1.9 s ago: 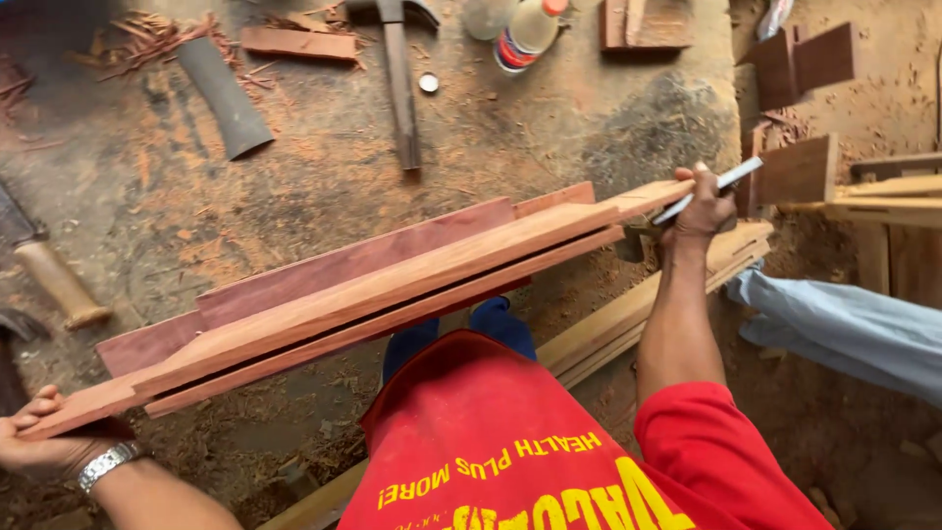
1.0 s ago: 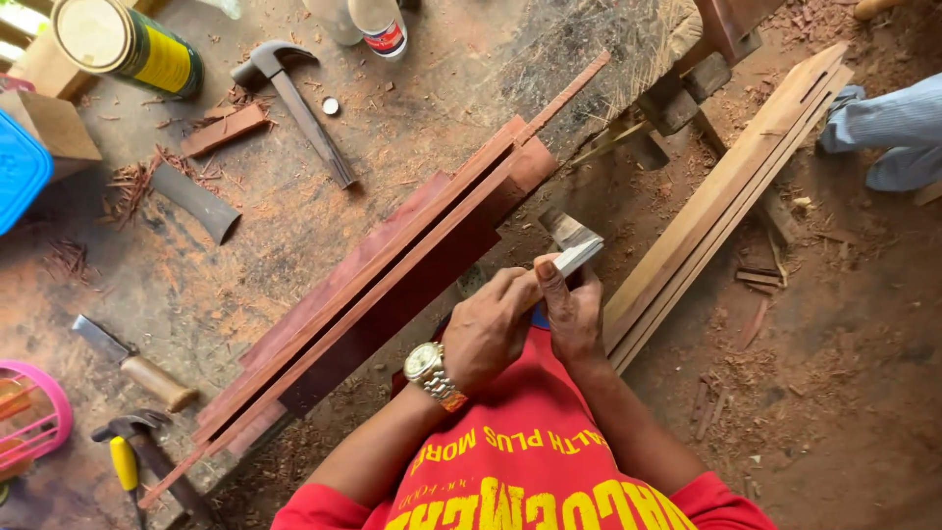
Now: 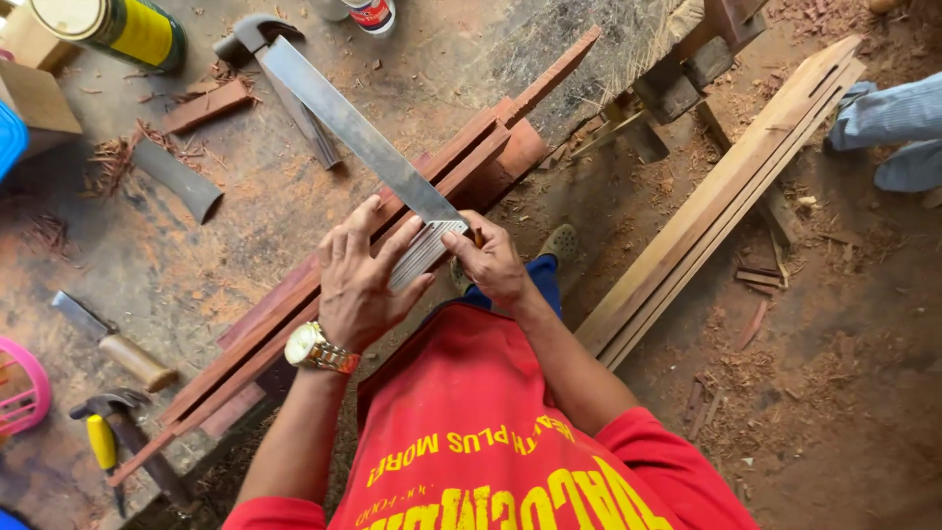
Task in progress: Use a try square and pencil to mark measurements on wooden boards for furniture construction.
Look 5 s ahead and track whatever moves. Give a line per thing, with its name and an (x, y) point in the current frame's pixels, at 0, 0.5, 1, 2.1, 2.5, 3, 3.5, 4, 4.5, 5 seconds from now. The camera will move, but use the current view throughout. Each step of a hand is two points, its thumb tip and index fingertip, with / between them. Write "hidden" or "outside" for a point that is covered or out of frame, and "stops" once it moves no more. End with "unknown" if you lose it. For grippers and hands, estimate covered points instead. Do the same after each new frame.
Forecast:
yellow pencil: (478, 237) (474, 234) (475, 229) (476, 230) (476, 230) (477, 231) (476, 232) (468, 209) (459, 180) (454, 192)
left hand: (430, 279)/(413, 217) (415, 269)/(416, 211) (417, 267)/(418, 208) stops
right hand: (446, 236)/(436, 224) (441, 229)/(435, 218) (442, 227)/(438, 219) (442, 228)/(438, 220) (442, 228)/(438, 220) (442, 227)/(439, 221) (443, 228)/(439, 224) (459, 218)/(446, 219) (448, 173)/(442, 166) (446, 190)/(434, 173)

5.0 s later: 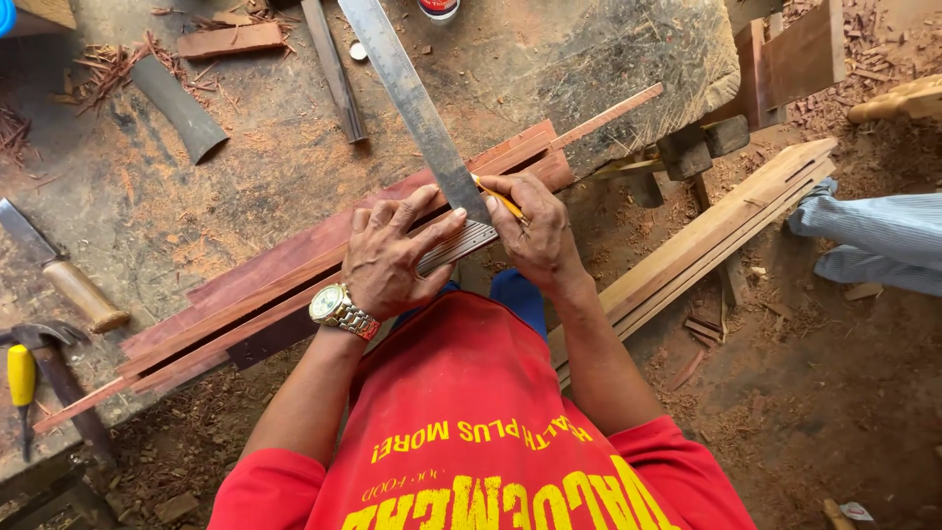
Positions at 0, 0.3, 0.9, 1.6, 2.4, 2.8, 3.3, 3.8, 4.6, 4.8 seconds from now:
metal try square: (427, 135) (428, 136) (430, 133) (427, 131) (512, 181) (518, 210) (508, 203) (446, 221) (472, 203) (471, 204)
yellow pencil: (502, 202) (509, 215) (506, 198) (505, 234) hidden hidden hidden (509, 304) (523, 292) (521, 294)
grooved reddish board with tenon ends: (341, 262) (341, 262) (341, 262) (341, 262) (360, 284) (378, 303) (366, 277) (406, 250) stops
left hand: (447, 269)/(463, 216) (446, 270)/(463, 216) (447, 271)/(465, 217) (445, 271)/(463, 216) (341, 345)/(350, 267) (362, 357)/(392, 309) (380, 324)/(382, 271) (469, 344)/(482, 290) (468, 313)/(495, 265) (469, 311)/(496, 266)
right hand: (495, 199)/(485, 178) (503, 215)/(493, 196) (499, 193)/(490, 176) (514, 226)/(514, 245) (564, 243)/(558, 248) (563, 274)/(558, 279) (547, 266)/(543, 274) (488, 296)/(482, 294) (501, 282)/(497, 271) (501, 282)/(497, 271)

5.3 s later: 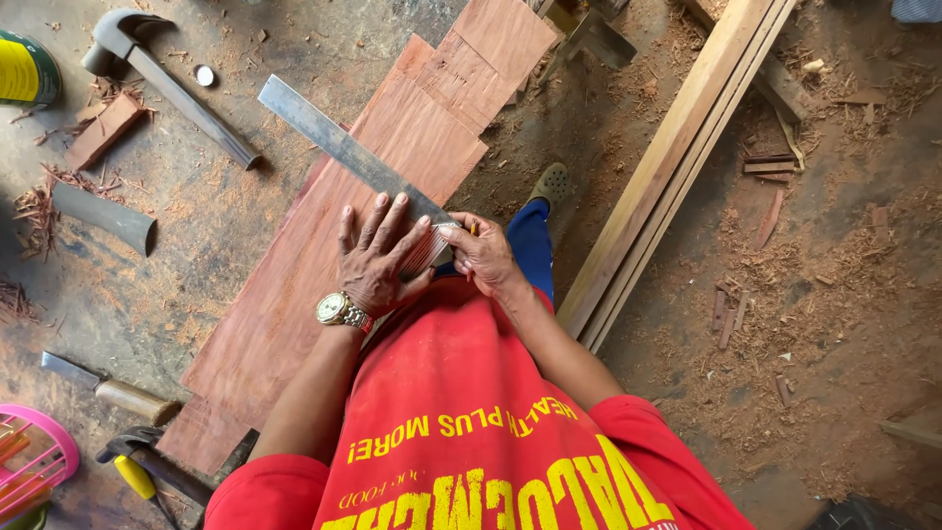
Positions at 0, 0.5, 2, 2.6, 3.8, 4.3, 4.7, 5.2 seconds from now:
yellow pencil: (474, 228) (473, 228) hidden hidden (413, 181) (419, 152) (365, 142) (389, 160)
right hand: (446, 228)/(441, 222) (446, 228)/(440, 222) (477, 203)/(469, 216) (394, 152)/(390, 139) (439, 186)/(416, 173) (440, 157)/(424, 143) (384, 148)/(370, 137) (408, 161)/(398, 154)

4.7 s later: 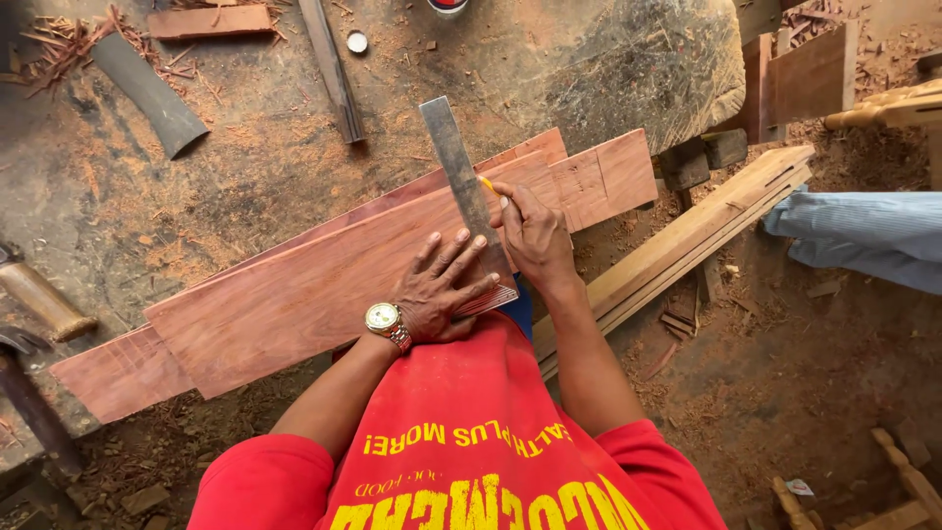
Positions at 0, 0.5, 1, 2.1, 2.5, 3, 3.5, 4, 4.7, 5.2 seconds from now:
metal try square: (469, 203) (470, 201) (471, 199) (136, 104) (121, 130) (218, 125) (450, 225) (455, 232) stops
yellow pencil: (490, 185) (498, 210) (555, 309) hidden hidden hidden hidden hidden hidden (652, 216)
left hand: (473, 321)/(496, 277) (472, 321)/(495, 276) (470, 318)/(487, 279) (230, 181)/(194, 167) (179, 169)/(169, 181) (242, 220)/(239, 188) (428, 246)/(431, 210) (432, 242)/(444, 214) stops
right hand: (505, 201)/(496, 183) (515, 221)/(507, 209) (560, 312)/(551, 300) (555, 310)/(554, 315) (551, 328)/(550, 341) (550, 291)/(551, 305) (593, 263)/(593, 275) (611, 246)/(613, 256) (620, 244)/(625, 253) (667, 203)/(656, 206)

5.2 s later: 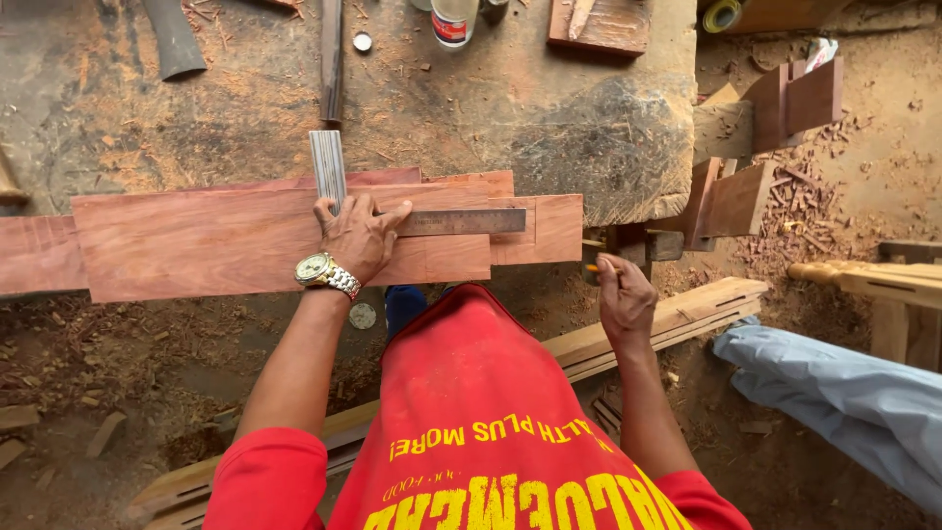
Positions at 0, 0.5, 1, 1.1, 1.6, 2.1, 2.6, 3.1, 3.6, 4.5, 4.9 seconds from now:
metal try square: (412, 222) (412, 220) (413, 221) (414, 221) (417, 219) (418, 214) (420, 209) (421, 213) (421, 214) (508, 254) (564, 212)
yellow pencil: (593, 268) (566, 254) (562, 247) (560, 248) (556, 248) (543, 239) (544, 232) (546, 235) (542, 232) (613, 239) (606, 273)
left hand: (389, 228)/(409, 207) (389, 224)/(408, 205) (394, 222)/(409, 206) (395, 221)/(410, 205) (394, 221)/(411, 204) (394, 219)/(415, 199) (396, 222)/(416, 199) (392, 222)/(411, 201) (393, 223)/(412, 201) (476, 253)/(497, 237) (584, 148)/(594, 123)
right hand: (607, 258)/(600, 261) (557, 257)/(557, 239) (558, 253)/(558, 235) (556, 254)/(556, 233) (550, 253)/(550, 235) (542, 245)/(541, 225) (542, 242)/(544, 221) (544, 242)/(544, 222) (544, 245)/(543, 221) (567, 277)/(591, 240) (565, 285)/(586, 275)

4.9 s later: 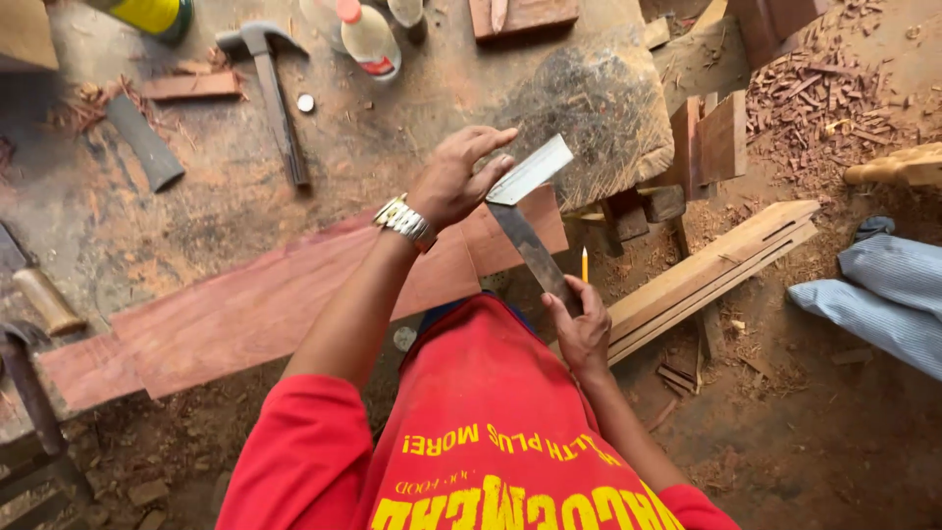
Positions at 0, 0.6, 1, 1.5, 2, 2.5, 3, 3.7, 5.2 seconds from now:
metal try square: (518, 225) (509, 225) (501, 226) stops
yellow pencil: (584, 266) (555, 262) (543, 260) (539, 257) (540, 259) (539, 259) (538, 258) (529, 251) (456, 212)
left hand: (512, 162)/(515, 131) (531, 162)/(544, 157) (537, 173)/(536, 173) (540, 176)/(532, 176) (538, 177)/(528, 176) (539, 178)/(531, 178) (539, 177)/(532, 178) (542, 179)/(532, 180) (544, 190)/(540, 187)
right hand: (546, 291)/(565, 273) (521, 284)/(538, 270) (508, 286)/(529, 268) (504, 283)/(523, 256) (503, 284)/(521, 255) (503, 285)/(520, 257) (503, 284)/(520, 257) (520, 273)/(522, 253) (444, 239)/(448, 219)

